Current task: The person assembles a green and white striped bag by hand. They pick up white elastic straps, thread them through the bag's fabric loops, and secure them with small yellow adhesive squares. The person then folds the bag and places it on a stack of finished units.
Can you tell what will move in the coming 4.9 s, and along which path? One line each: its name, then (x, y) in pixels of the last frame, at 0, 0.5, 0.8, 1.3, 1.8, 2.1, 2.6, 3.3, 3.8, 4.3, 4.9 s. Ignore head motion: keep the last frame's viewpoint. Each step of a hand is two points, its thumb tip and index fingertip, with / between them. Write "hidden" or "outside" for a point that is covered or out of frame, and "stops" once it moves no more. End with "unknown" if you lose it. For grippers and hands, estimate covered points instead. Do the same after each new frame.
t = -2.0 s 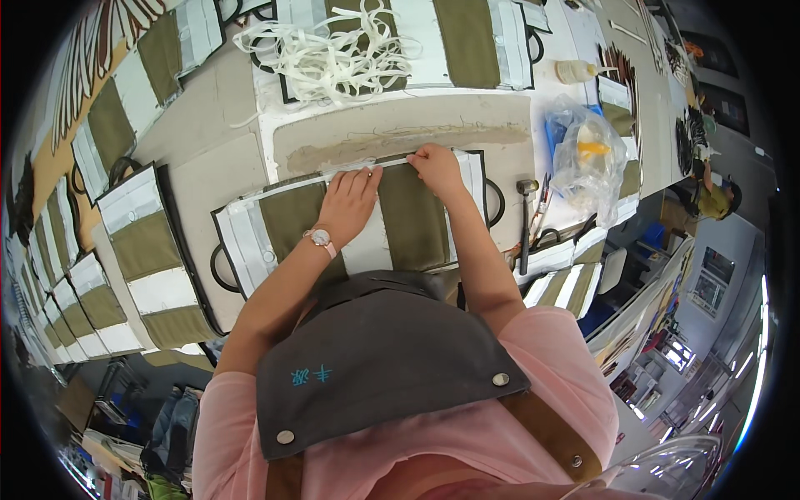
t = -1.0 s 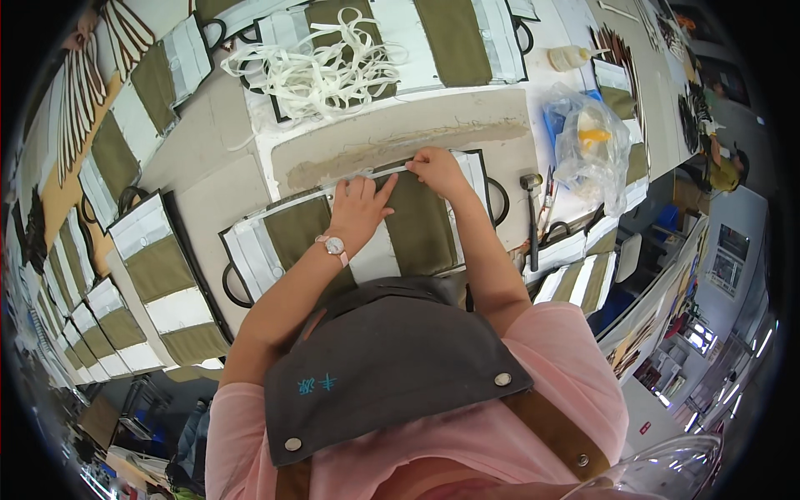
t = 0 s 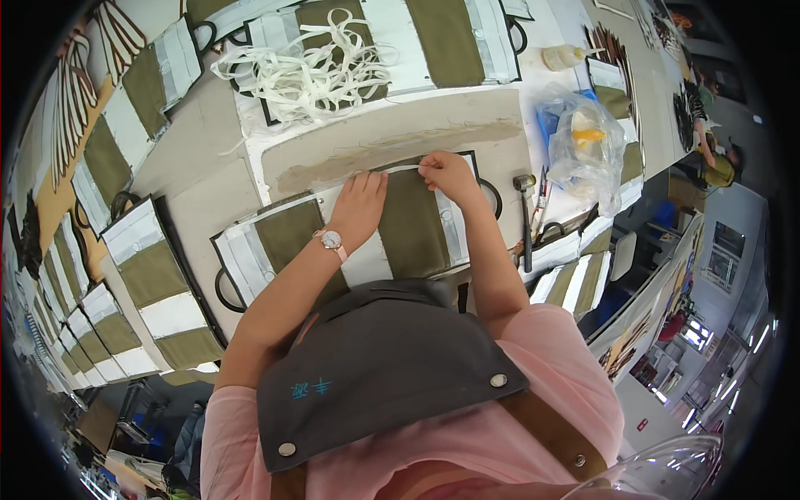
left hand: (377, 197)/(386, 172) (381, 201)/(385, 172) (383, 198)/(393, 170) (397, 192)/(415, 166) (397, 192)/(417, 164) (398, 194)/(415, 164) (398, 196)/(416, 165) (374, 208)/(381, 175) (229, 253)/(214, 240) (223, 250)/(214, 243) (234, 247)/(224, 230)
right hand: (419, 170)/(422, 172) (429, 165)/(433, 170) (429, 161)/(437, 163) (429, 160)/(438, 162) (451, 160)/(453, 161) (451, 158)/(454, 160) (434, 178)/(439, 161) (434, 177)/(435, 161) (477, 166)/(484, 173) (450, 169)/(453, 156) (393, 192)/(385, 176)

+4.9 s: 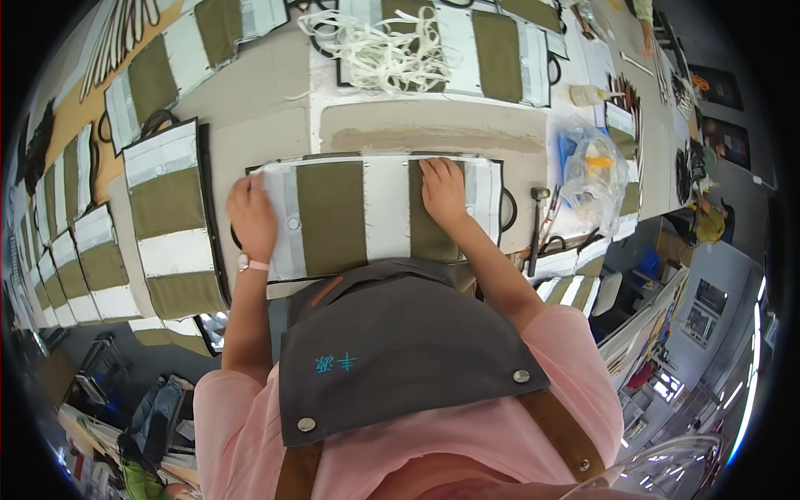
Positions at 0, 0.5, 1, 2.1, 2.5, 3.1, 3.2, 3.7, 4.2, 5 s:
left hand: (265, 194)/(262, 173) (283, 194)/(279, 172) (411, 210)/(424, 186) (405, 202)/(415, 176) (409, 190)/(413, 159) (411, 187)/(421, 159) (412, 186)/(422, 159) (410, 185)/(423, 161) (292, 202)/(280, 175) (291, 197)/(279, 171)
right hand: (428, 177)/(425, 161) (451, 164)/(452, 157) (443, 171)/(439, 161) (437, 166)/(440, 156) (447, 166)/(449, 158) (436, 182)/(446, 161) (435, 181)/(446, 160) (437, 179)/(437, 160) (434, 164)/(430, 157) (289, 167)/(285, 163)

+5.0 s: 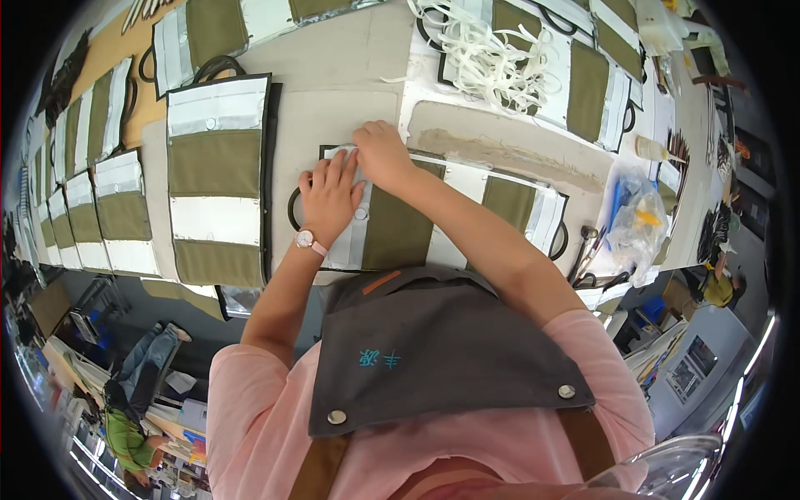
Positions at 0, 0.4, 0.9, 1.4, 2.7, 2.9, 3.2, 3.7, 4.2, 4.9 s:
left hand: (358, 183)/(353, 153) (351, 181)/(346, 155) (338, 163)/(335, 144) (325, 165)/(334, 148) (353, 180)/(355, 152) (353, 179)/(352, 150) (353, 181)/(351, 151) (352, 176)/(343, 145) (355, 180)/(360, 153) (360, 180)/(361, 153)
right hand: (361, 150)/(359, 145) (361, 153)/(354, 148) (364, 160)/(355, 155) (365, 160)/(349, 152) (364, 144)/(364, 146) (363, 145)/(363, 147) (368, 159)/(363, 153) (366, 165)/(359, 158) (374, 153)/(374, 145) (382, 160)/(376, 153)

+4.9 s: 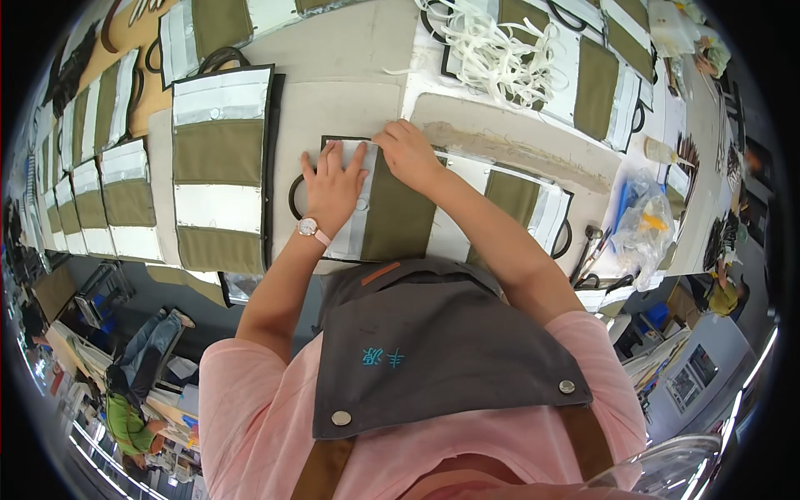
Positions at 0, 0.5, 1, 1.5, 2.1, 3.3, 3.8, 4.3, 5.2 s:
left hand: (362, 170)/(364, 144) (360, 167)/(358, 139) (379, 179)/(382, 150) (383, 178)/(378, 145) (382, 175)/(371, 143) (390, 177)/(390, 147) (389, 175)/(384, 146) (392, 174)/(389, 145) (404, 180)/(407, 151)
right hand: (385, 152)/(379, 144) (386, 154)/(381, 148) (389, 143)/(391, 139) (393, 147)/(389, 142) (388, 164)/(386, 157) (406, 151)/(403, 145) (408, 165)/(404, 157) (407, 156)/(401, 147) (428, 161)/(422, 154)

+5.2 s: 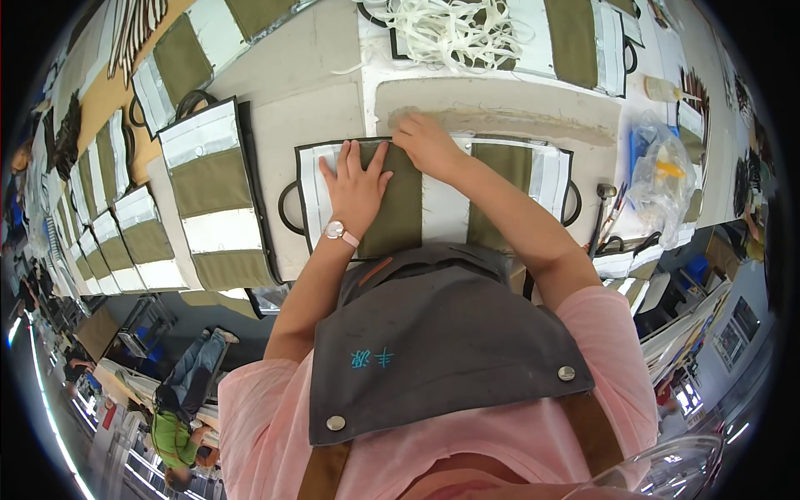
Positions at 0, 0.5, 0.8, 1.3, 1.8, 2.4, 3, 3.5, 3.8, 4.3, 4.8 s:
left hand: (387, 172)/(383, 144) (385, 173)/(382, 144) (376, 170)/(370, 140) (404, 177)/(400, 145) (404, 173)/(403, 143) (391, 169)/(388, 140) (413, 174)/(410, 144) (414, 171)/(411, 143) (408, 169)/(408, 136) (416, 159)/(421, 137) (414, 156)/(426, 135)
right hand: (407, 148)/(399, 143) (408, 153)/(396, 142) (406, 153)/(391, 138) (413, 139)/(410, 134) (423, 154)/(413, 144) (419, 156)/(407, 141) (417, 137)/(414, 133) (425, 151)/(417, 143) (426, 157)/(416, 142) (438, 145)/(434, 141) (452, 138)/(444, 134)

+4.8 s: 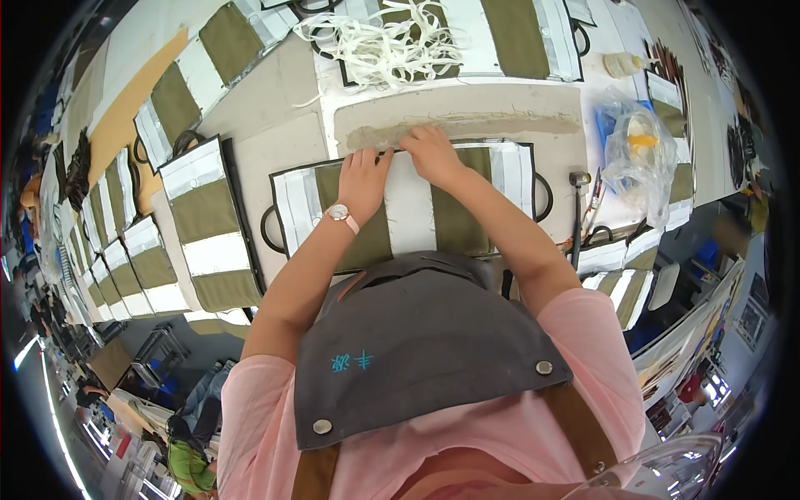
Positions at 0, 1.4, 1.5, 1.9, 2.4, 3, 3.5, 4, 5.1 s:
left hand: (379, 173)/(387, 152) (422, 181)/(427, 151) (424, 181)/(427, 151) (424, 181)/(425, 150) (423, 177)/(432, 154) (423, 174)/(430, 153) (430, 178)/(442, 153) (429, 176)/(436, 151) (446, 179)/(453, 151)
right hand: (414, 152)/(405, 150) (434, 145)/(432, 143) (436, 150)/(433, 147) (442, 162)/(437, 156) (449, 148)/(446, 144) (455, 158)/(450, 151) (461, 150)/(456, 144) (456, 162)/(452, 158) (478, 161)/(472, 156)

